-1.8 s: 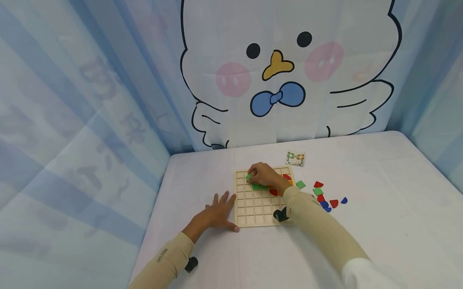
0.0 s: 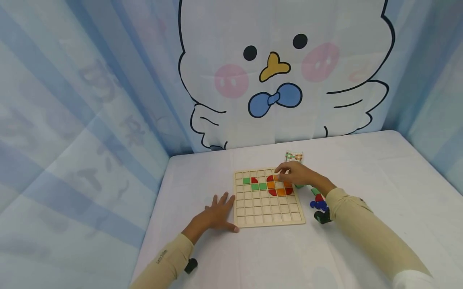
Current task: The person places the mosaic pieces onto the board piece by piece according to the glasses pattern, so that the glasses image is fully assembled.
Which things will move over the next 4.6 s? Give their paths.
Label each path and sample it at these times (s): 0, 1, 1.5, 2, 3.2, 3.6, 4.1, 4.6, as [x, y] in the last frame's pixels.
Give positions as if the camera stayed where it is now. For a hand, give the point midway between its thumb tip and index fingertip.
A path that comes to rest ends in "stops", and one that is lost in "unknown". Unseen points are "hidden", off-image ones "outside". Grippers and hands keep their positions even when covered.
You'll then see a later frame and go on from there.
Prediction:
red quarter-circle tile: hidden [316, 183] [317, 184] [317, 185] [304, 181] [273, 177] [246, 177] [240, 179]
right hand: [277, 175] [316, 183] [317, 184] [314, 181] [299, 183] [273, 179] [245, 179] [239, 181]

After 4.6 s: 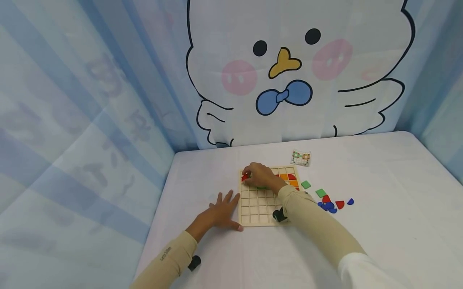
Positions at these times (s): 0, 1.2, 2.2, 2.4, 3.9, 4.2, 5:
green square tile: [306, 185] [306, 185] [306, 185] [306, 185] [307, 185] [305, 178] [276, 179]
right hand: [244, 179] [248, 180] [294, 174] [303, 179] [305, 184] [302, 179] [276, 181]

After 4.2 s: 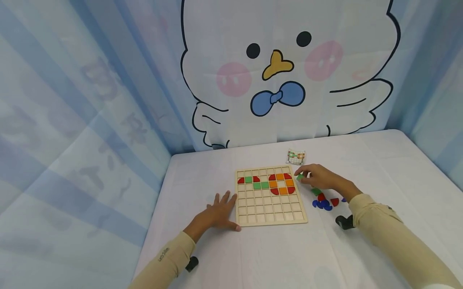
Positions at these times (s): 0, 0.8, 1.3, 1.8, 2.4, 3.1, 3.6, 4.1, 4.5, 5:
green square tile: [300, 177] [272, 179] [254, 182] [242, 186] stops
right hand: [297, 178] [272, 180] [255, 182] [243, 186] [243, 187] [244, 185] [284, 183] [326, 197] [331, 203] [330, 203]

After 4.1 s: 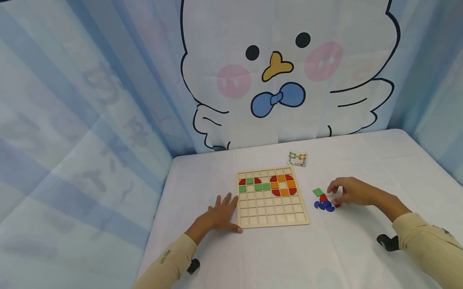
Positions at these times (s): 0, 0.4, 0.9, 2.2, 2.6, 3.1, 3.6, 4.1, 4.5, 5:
red quarter-circle tile: [337, 202] [337, 202] [335, 202] [338, 200] [337, 199] [330, 196] [323, 191] [282, 186] [260, 189] [248, 192]
right hand: [328, 198] [334, 204] [332, 204] [335, 203] [333, 201] [327, 198] [319, 193] [282, 188] [261, 191] [250, 193]

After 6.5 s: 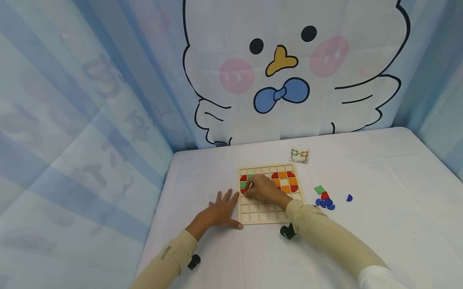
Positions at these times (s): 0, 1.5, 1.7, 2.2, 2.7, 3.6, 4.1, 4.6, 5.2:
green square tile: [320, 189] hidden hidden [320, 188] [319, 188] [304, 187] [268, 189] [256, 188] [252, 190]
right hand: [247, 192] [295, 182] [309, 186] [320, 190] [319, 189] [301, 187] [268, 189] [255, 188] [251, 191]

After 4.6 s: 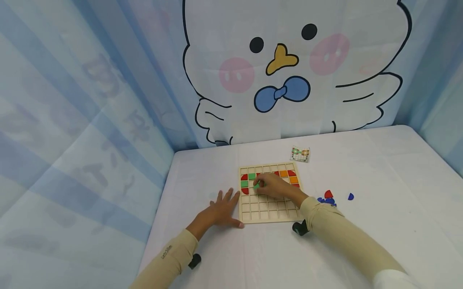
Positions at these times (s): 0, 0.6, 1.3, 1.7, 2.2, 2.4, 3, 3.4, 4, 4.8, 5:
red quarter-circle tile: [328, 194] [328, 194] [328, 194] [328, 194] [328, 194] [328, 194] [328, 192] [330, 192] [327, 190] [321, 185] [315, 187]
right hand: [256, 188] [252, 190] [254, 190] [253, 190] [273, 186] [289, 184] [325, 194] [326, 195] [326, 190] [319, 188] [312, 189]

